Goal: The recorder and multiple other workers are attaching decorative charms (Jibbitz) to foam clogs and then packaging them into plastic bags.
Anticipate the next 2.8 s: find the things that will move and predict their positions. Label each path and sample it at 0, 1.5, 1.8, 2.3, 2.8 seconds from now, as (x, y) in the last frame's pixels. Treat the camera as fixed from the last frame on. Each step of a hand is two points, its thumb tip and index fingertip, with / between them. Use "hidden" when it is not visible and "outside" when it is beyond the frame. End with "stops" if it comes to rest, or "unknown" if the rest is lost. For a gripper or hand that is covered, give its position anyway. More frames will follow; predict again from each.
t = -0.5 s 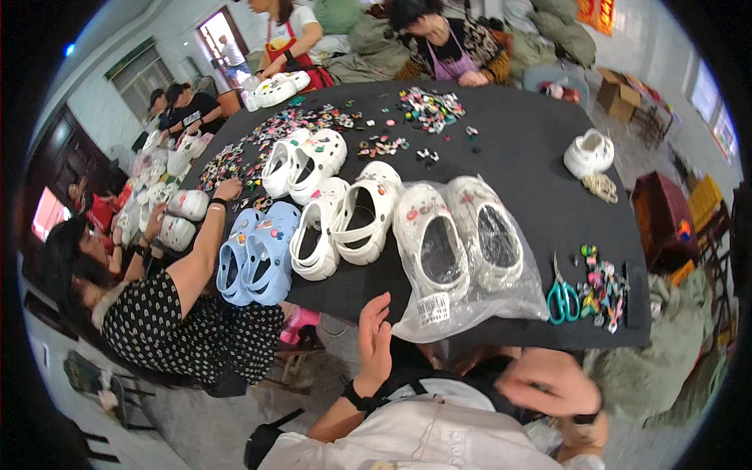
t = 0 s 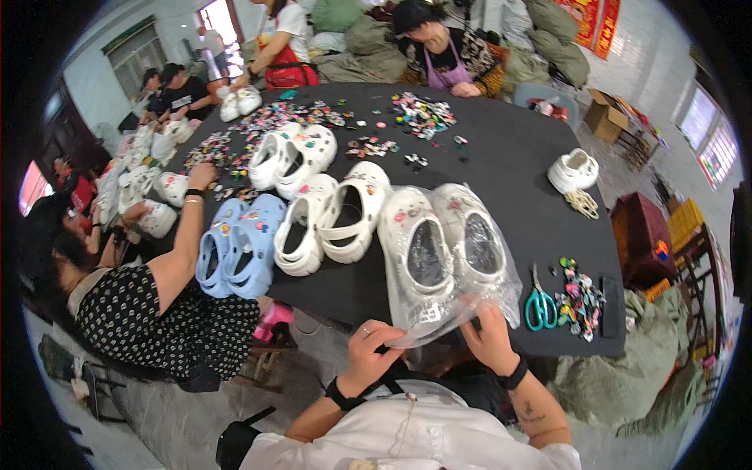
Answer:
clear plastic bag: (449, 268) (460, 307) (435, 291) (416, 251) (435, 255)
pair of white clogs with charms: (443, 244) (461, 311) (463, 312) (509, 323) (517, 322)
left hand: (406, 344)/(401, 335) (397, 235)/(401, 236) (379, 205)/(378, 207) (388, 163)/(384, 164) (404, 191)/(407, 193)
right hand: (460, 325)/(461, 301) (477, 373)/(468, 367) (492, 379)/(489, 373) (496, 390)/(501, 384) (506, 388)/(503, 383)

